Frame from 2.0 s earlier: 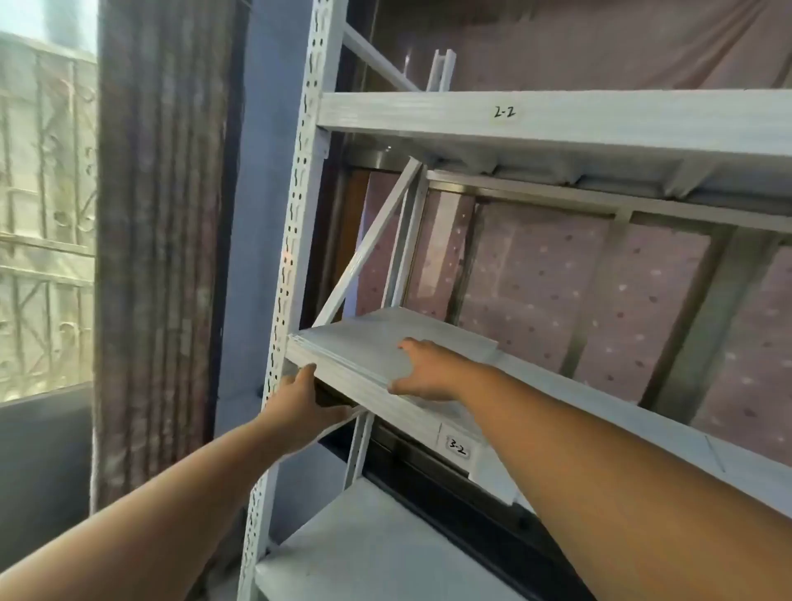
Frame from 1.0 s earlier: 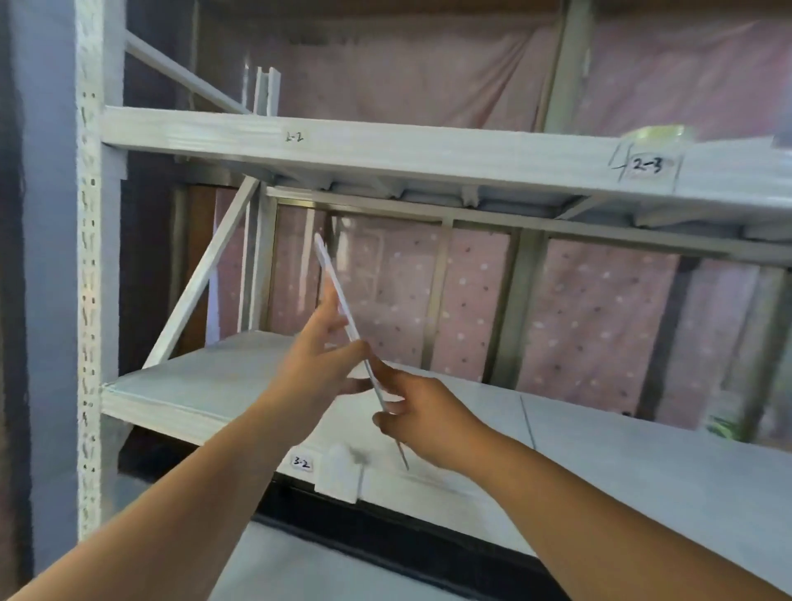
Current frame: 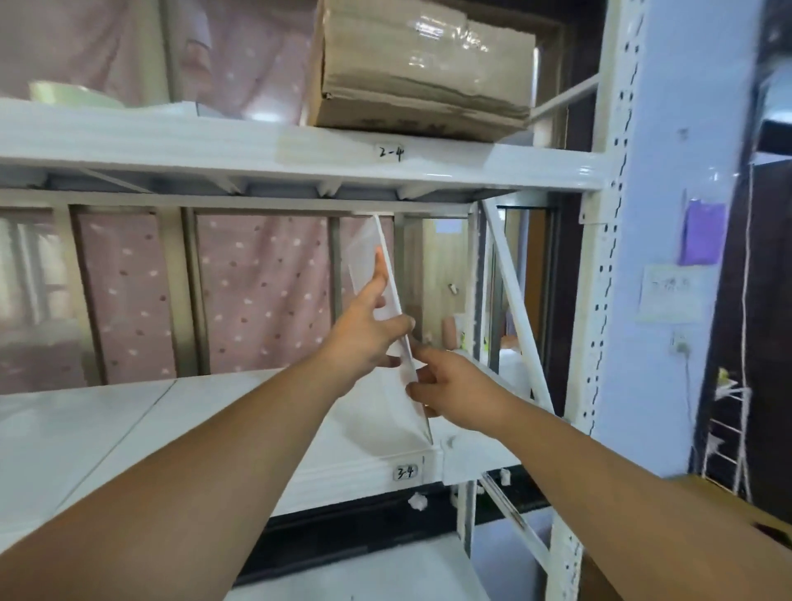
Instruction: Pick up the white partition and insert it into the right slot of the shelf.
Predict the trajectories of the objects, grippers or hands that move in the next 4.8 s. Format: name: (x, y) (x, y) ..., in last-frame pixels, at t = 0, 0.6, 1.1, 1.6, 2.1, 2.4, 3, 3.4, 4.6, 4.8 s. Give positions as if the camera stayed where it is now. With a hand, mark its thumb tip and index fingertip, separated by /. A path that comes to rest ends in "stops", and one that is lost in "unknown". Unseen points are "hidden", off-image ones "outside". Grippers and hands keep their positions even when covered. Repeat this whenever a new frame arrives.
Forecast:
white partition panel: (387, 325) (487, 322) (495, 322) (496, 322) (490, 322) (483, 327) (481, 324) (479, 319) (154, 328) (154, 328)
left hand: (413, 320)/(384, 259) (465, 318)/(444, 265) (475, 320)/(460, 257) unknown
right hand: (412, 389)/(398, 343) (462, 381)/(444, 351) (463, 381)/(450, 357) (462, 382)/(454, 348) (457, 380)/(448, 356) (458, 381)/(451, 359) (461, 390)/(450, 349) (459, 394)/(454, 357) (201, 412)/(233, 355) (105, 420)/(144, 371)

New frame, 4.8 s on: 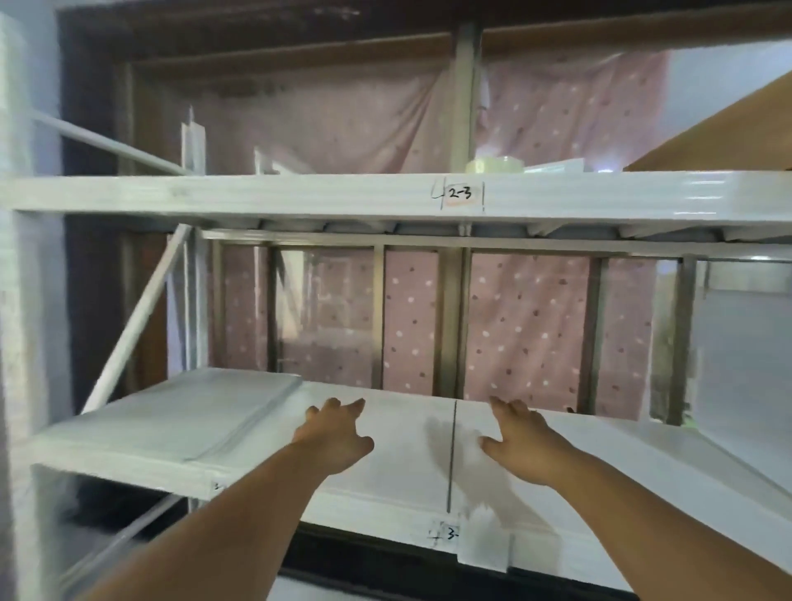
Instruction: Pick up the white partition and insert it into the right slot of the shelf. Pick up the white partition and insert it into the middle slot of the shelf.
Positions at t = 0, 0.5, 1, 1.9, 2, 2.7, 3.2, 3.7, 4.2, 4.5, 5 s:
white partition panel: (173, 411) (173, 411) (177, 415) (379, 371) (413, 376) (486, 375) (491, 376) (486, 381) (489, 378) (476, 375) (476, 375)
left hand: (366, 435)/(361, 393) (124, 432)/(97, 398) (36, 478)/outside (365, 345)/(372, 308) (405, 349)/(412, 304) (498, 341)/(491, 297) (509, 347)/(504, 306) (492, 357)/(497, 325) (499, 370)/(494, 324) (463, 406)/(457, 388) (134, 427)/(120, 436)
right hand: (477, 434)/(491, 395) (246, 427)/(258, 388) (147, 462)/(147, 431) (390, 441)/(387, 381) (418, 448)/(421, 391) (486, 443)/(491, 437) (489, 448)/(490, 448) (487, 460)/(492, 466) (489, 467)/(497, 475) (455, 479)/(482, 412) (210, 445)/(226, 414)

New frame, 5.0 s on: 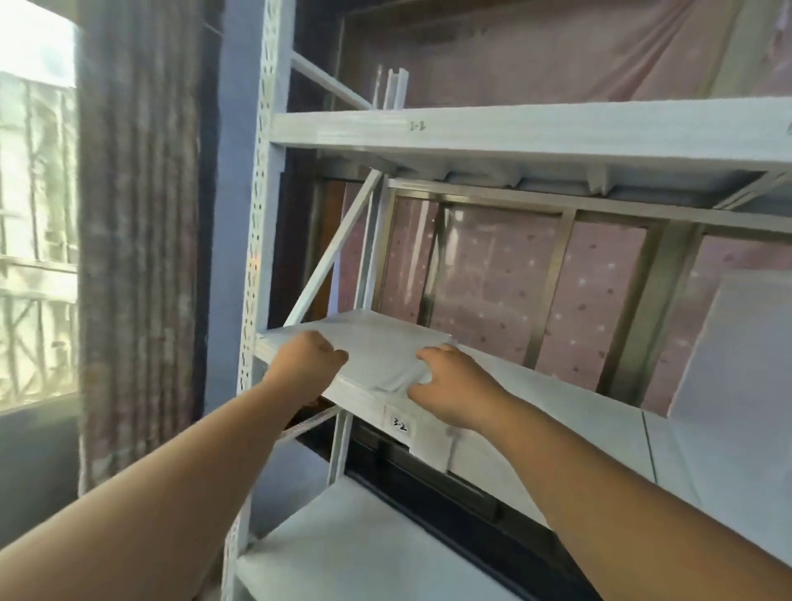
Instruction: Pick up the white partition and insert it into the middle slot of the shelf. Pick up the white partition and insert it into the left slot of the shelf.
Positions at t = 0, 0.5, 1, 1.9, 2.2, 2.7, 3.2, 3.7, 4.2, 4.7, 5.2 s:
white partition panel: (365, 344) (352, 349) (372, 321) (498, 309) (488, 307) (483, 306) (483, 306) (472, 304) (493, 306) (483, 301) (482, 304)
left hand: (344, 350)/(330, 355) (257, 372)/(251, 389) (345, 327)/(333, 307) (479, 318)/(502, 259) (472, 308)/(497, 252) (472, 311)/(483, 251) (476, 313)/(489, 254) (464, 311)/(482, 250) (478, 320)/(504, 265) (465, 326)/(494, 270) (461, 334)/(481, 285)
right hand: (411, 386)/(419, 359) (339, 385)/(353, 350) (374, 357)/(374, 341) (457, 370)/(456, 371) (453, 364)/(451, 366) (450, 364)/(449, 365) (451, 367)/(451, 364) (449, 374)/(451, 367) (461, 380)/(469, 351) (454, 384)/(469, 351) (447, 390)/(469, 349)

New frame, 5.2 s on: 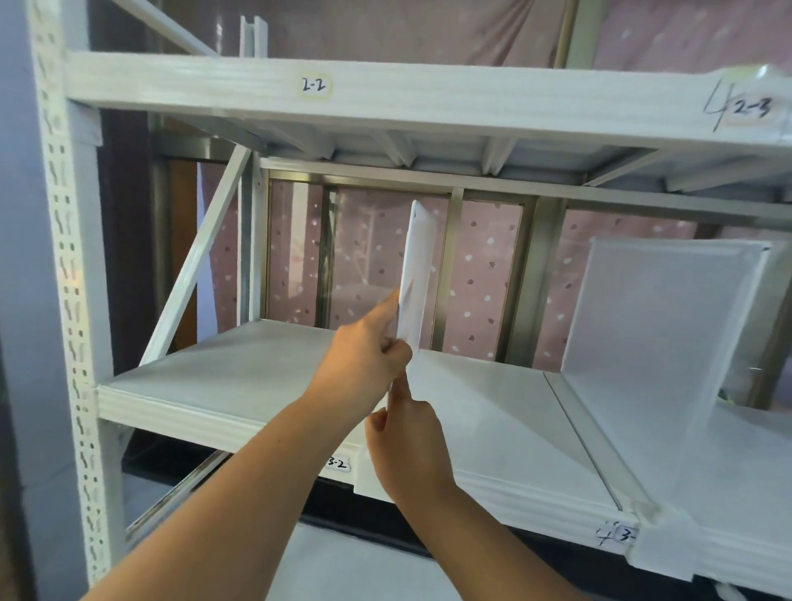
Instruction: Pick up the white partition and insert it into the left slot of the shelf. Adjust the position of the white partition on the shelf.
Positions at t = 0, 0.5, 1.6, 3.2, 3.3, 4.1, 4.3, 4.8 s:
white partition panel: (656, 353) (656, 353) (656, 353) (656, 353) (656, 353) (649, 349) (644, 345) (633, 346)
white partition panel: (412, 304) (409, 313) (393, 307) (409, 307) stops
left hand: (395, 343)/(409, 282) (348, 432)/(357, 398) (369, 479)/(379, 466) (598, 524)/(654, 554) (591, 502)/(641, 538) (607, 497)/(632, 518) (603, 497)/(644, 522) (596, 501)/(646, 528)
right hand: (387, 410)/(401, 355) (371, 441)/(392, 405) (383, 471)/(395, 422) (708, 562)/(690, 574) (753, 543)/(731, 545) (694, 558)/(685, 499) (684, 556)/(684, 505) (663, 555)/(690, 520)

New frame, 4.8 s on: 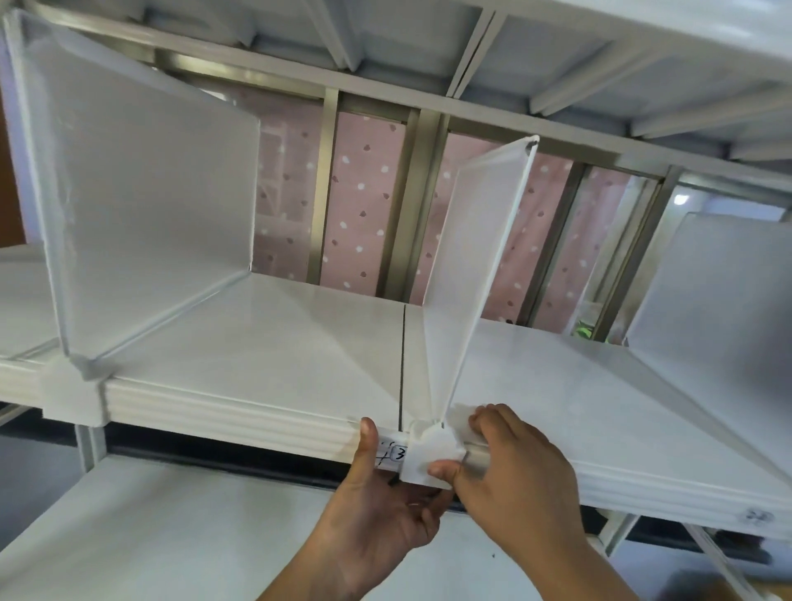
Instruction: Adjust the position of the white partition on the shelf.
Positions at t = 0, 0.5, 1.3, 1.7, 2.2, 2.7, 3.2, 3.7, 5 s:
white partition panel: (724, 322) (724, 322) (724, 322) (724, 322) (724, 322) outside outside outside (782, 335)
white partition panel: (468, 273) (452, 267) (407, 263) (351, 239) stops
left hand: (374, 423)/(433, 445) (388, 430)/(420, 440) (384, 431)/(424, 452) (618, 494)/(623, 526) (770, 475)/(766, 514) outside/(780, 511) outside outside (633, 504)/(622, 531)
right hand: (430, 470)/(469, 435) (401, 459)/(472, 433) (432, 488)/(472, 428) (697, 561)/(666, 507) outside outside outside outside outside

